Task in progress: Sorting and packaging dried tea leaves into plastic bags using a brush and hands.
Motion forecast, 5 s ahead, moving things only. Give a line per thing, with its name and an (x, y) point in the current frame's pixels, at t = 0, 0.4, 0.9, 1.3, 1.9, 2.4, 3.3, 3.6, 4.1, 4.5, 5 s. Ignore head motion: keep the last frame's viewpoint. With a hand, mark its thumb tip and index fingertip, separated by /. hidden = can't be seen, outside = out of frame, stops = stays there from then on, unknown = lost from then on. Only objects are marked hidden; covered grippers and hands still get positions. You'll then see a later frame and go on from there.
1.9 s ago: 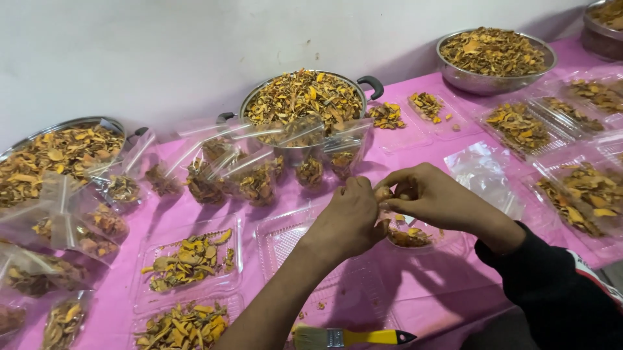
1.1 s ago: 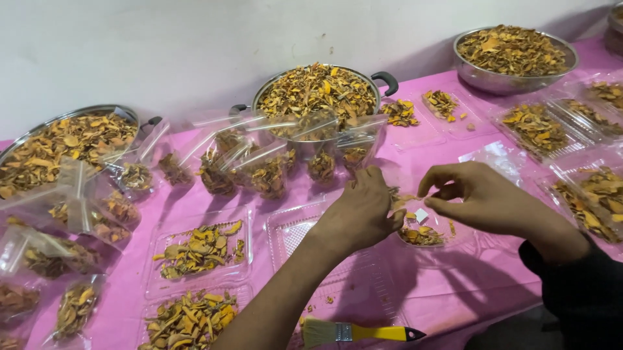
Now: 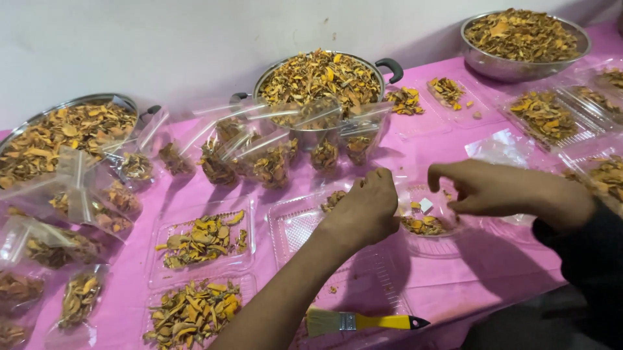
left hand: (390, 217)/(385, 195) (385, 220)/(388, 195) (388, 217)/(383, 195) (386, 212)/(387, 203) (392, 233)/(382, 196) (402, 215)/(384, 176) (387, 218)/(389, 199) (385, 217)/(387, 204) (392, 218)/(389, 205) (400, 213)/(389, 204) (397, 221)/(386, 200)
right hand: (459, 204)/(437, 195) (421, 230)/(417, 224) (420, 228)/(423, 218) (407, 232)/(402, 225) (410, 230)/(409, 231) (421, 193)/(413, 190) (439, 223)/(419, 214) (422, 221)/(413, 212) (417, 227)/(416, 224) (414, 232)/(413, 224) (412, 231)/(415, 227)

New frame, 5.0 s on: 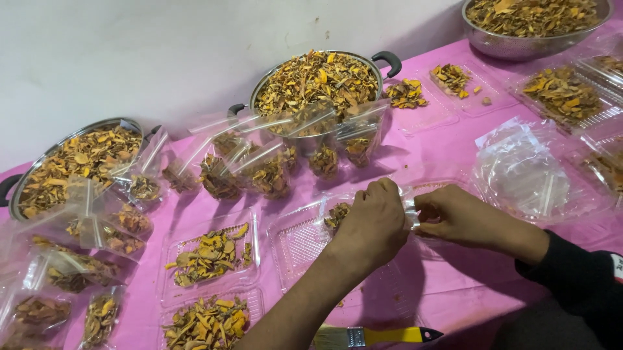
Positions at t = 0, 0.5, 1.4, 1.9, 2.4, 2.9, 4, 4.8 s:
clear zip bag of dried pieces: (339, 215) (339, 213) (338, 202) (335, 210) (389, 202) (390, 212) (288, 248) (317, 249)
left hand: (400, 222)/(386, 201) (403, 235)/(384, 196) (391, 217)/(388, 196) (388, 214)/(385, 208) (404, 214)/(383, 182) (416, 192)/(382, 164) (293, 202)/(307, 203) (322, 222)/(291, 232)
right hand: (416, 232)/(420, 228) (418, 228)/(413, 228) (427, 207)/(417, 202) (410, 227)/(422, 234) (401, 188)/(394, 183) (405, 182)/(391, 183) (318, 199)/(316, 185) (344, 216)/(352, 219)

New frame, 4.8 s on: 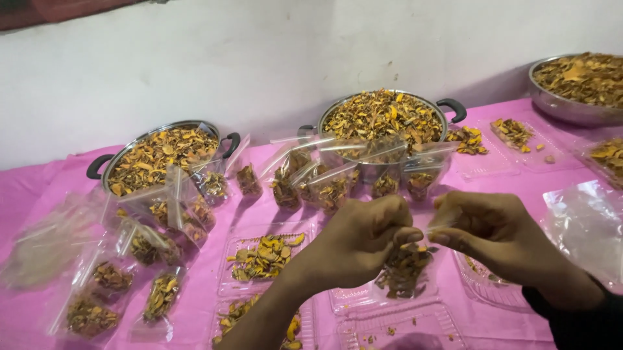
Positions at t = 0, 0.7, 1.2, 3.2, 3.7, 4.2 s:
clear zip bag of dried pieces: (407, 262) (429, 265) (435, 282) (458, 203) (462, 220) (466, 171)
left hand: (421, 237)/(389, 242) (421, 236)/(399, 241) (445, 252)/(428, 258) (405, 254)/(408, 236) (401, 293)/(399, 254) (343, 248)/(331, 210)
right hand: (434, 237)/(438, 242) (445, 241)/(452, 253) (452, 251)/(456, 265) unknown

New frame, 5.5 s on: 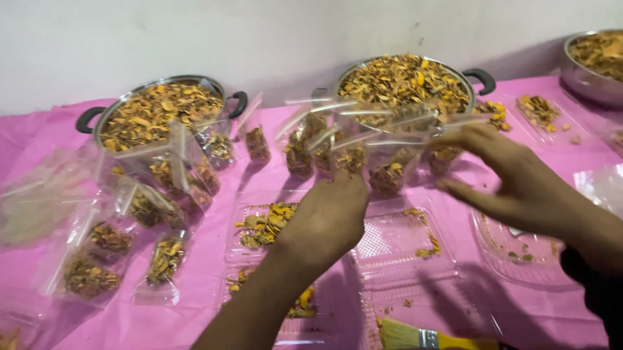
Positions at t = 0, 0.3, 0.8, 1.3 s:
left hand: (336, 208)/(363, 179) (379, 238)/(369, 217) (390, 319)/(383, 303) (373, 325)/(365, 309)
right hand: (439, 188)/(425, 151) (595, 345)/(572, 335) (556, 292)/(555, 261) (542, 283)/(539, 258)

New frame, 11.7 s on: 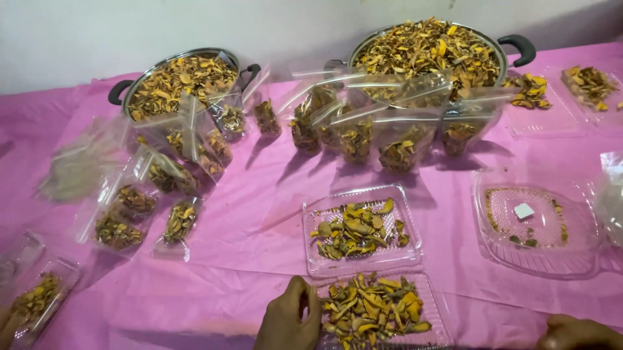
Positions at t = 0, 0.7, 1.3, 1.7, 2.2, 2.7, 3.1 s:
yellow-handled brush: hidden (551, 343) (525, 313) (535, 322) (470, 242) (424, 275) (452, 259)
single dried yellow-brown slice: hidden hidden hidden (386, 209) (397, 222) (392, 219) (392, 219)
left hand: (317, 293)/(308, 305) (363, 260)/(356, 256) (371, 227)/(381, 230) (374, 226)/(372, 231) (394, 220)/(380, 231) (388, 221)/(375, 230) (385, 220)/(378, 229)
right hand: outside/(547, 345) outside/(556, 318) (589, 302)/(534, 303) (538, 307)/(549, 340) (500, 265)/(473, 251) (462, 289)/(436, 277) (482, 296)/(459, 268)

